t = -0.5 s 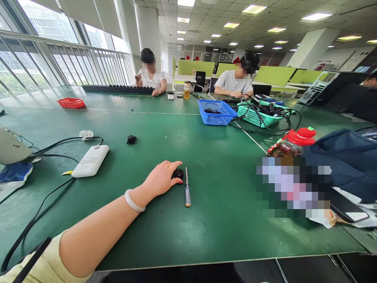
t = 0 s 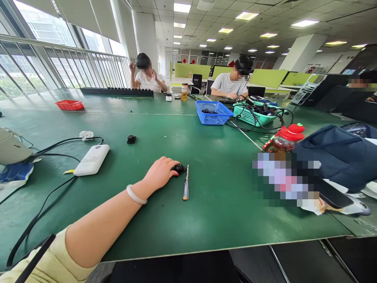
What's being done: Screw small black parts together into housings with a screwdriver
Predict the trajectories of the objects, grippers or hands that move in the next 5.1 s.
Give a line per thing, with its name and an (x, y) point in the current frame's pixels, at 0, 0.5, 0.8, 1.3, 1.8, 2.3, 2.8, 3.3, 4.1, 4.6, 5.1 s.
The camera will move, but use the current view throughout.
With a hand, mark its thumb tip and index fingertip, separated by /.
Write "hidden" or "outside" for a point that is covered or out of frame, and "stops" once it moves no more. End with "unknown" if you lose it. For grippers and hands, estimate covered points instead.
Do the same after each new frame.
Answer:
clear-handled screwdriver: (186, 185) (186, 185) (186, 179) (184, 180) (195, 161) (190, 169) (192, 170) (182, 183) (195, 169) (190, 176) (190, 176)

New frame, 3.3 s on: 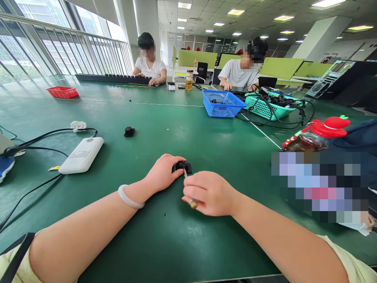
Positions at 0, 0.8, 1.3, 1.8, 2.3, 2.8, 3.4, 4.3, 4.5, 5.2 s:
clear-handled screwdriver: (188, 187) (205, 170) (199, 180) (198, 179) (209, 159) (209, 164) (208, 162) (205, 162) (206, 162) (207, 160)
black plastic socket module: (181, 166) (181, 165) (181, 166) (180, 165) (182, 165) (183, 166) (184, 163) hidden hidden (126, 144)
left hand: (181, 169)/(186, 163) (184, 169)/(186, 163) (183, 169)/(186, 163) (182, 169)/(186, 161) (183, 170)/(184, 152) (183, 173)/(185, 156) (182, 167)/(187, 157) (188, 173)/(191, 163) (180, 167)/(187, 164) (129, 147)/(128, 139)
right hand: (185, 197)/(186, 198) (206, 171)/(204, 175) (200, 185)/(198, 190) (196, 182)/(193, 188) (211, 156)/(207, 158) (210, 159)/(207, 161) (212, 156)/(209, 161) (203, 160)/(200, 162) (206, 158)/(203, 161) (209, 157)/(206, 161)

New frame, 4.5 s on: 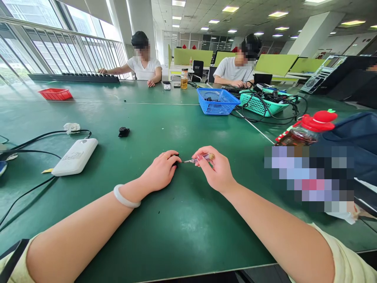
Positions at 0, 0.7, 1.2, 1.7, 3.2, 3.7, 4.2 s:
black rectangular housing frame: (175, 165) hidden hidden (109, 159) (109, 159) hidden hidden
black plastic socket module: hidden (120, 144) (118, 142) (114, 150) stops
left hand: (174, 165)/(181, 163) (123, 147)/(123, 139) (122, 144)/(122, 138) (103, 136)/(106, 133) (113, 144)/(114, 142) (125, 155)/(109, 164) (117, 158)/(110, 155)

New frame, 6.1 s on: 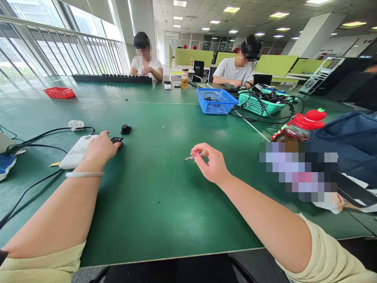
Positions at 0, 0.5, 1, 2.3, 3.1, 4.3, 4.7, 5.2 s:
clear-handled screwdriver: (196, 156) (196, 156) (202, 152) (180, 183) (200, 160) (192, 180) (188, 178) (195, 166)
black rectangular housing frame: (116, 141) (117, 143) (173, 159) (176, 162) stops
black plastic socket module: (118, 144) (118, 143) (173, 157) (175, 160) stops
left hand: (121, 142)/(106, 134) (121, 142)/(110, 137) (171, 158)/(176, 148) (177, 165)/(181, 155) (179, 165)/(181, 158) (178, 165)/(181, 158) (178, 165)/(182, 157) (179, 165)/(182, 145)
right hand: (194, 154)/(193, 155) (194, 154)/(193, 155) (203, 147)/(202, 150) (173, 194)/(178, 192) (199, 150)/(200, 163) (190, 180)/(190, 185) (184, 180)/(189, 183) (190, 163)/(192, 169)

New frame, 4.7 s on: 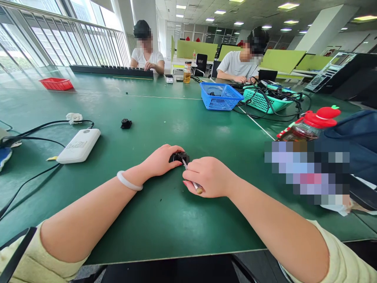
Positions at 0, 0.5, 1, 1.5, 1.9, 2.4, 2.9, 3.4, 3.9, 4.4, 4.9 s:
clear-handled screwdriver: (191, 175) (199, 164) (203, 157) (206, 156) (204, 158) (212, 147) (206, 148) (202, 154) (201, 155) (210, 149) (209, 150)
black rectangular housing frame: (178, 159) (179, 160) (178, 161) (179, 162) (178, 161) (177, 144) (165, 156) (167, 156) (169, 156) stops
black plastic socket module: (178, 156) (179, 157) (180, 159) (180, 159) (181, 160) (180, 157) (180, 157) (180, 155) (177, 158) (172, 143) (172, 146)
small black plastic insert: (185, 156) (187, 153) (189, 149) (189, 149) (189, 149) (189, 149) (189, 149) (185, 155) (182, 158) (175, 143) (175, 146)
left hand: (181, 162)/(184, 153) (182, 162)/(186, 141) (180, 164)/(184, 144) (181, 165)/(186, 145) (181, 165)/(186, 145) (172, 149)/(179, 139) (175, 160)/(165, 154) (179, 158)/(184, 147) (184, 163)/(182, 156) (174, 148)/(175, 142) (173, 148)/(176, 146)
right hand: (188, 178)/(192, 181) (194, 160)/(196, 166) (201, 150)/(203, 162) (203, 145)/(204, 158) (200, 150)/(201, 163) (213, 136)/(211, 150) (202, 140)/(204, 152) (196, 145)/(199, 158) (196, 146)/(198, 159) (210, 138)/(207, 153) (207, 140)/(207, 154)

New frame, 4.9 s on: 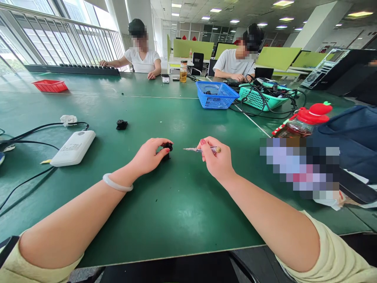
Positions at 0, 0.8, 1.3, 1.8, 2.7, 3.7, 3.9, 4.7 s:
black rectangular housing frame: (166, 156) hidden hidden (99, 152) stops
black plastic socket module: (167, 146) (137, 139) (111, 141) (108, 140) stops
small black plastic insert: (170, 146) (131, 134) (109, 128) (99, 120) (104, 132) (106, 132) hidden hidden
left hand: (168, 148)/(172, 146) (139, 140)/(138, 140) (111, 130)/(110, 128) (95, 121)/(99, 119) (102, 133)/(105, 129) (103, 132)/(105, 131) unknown

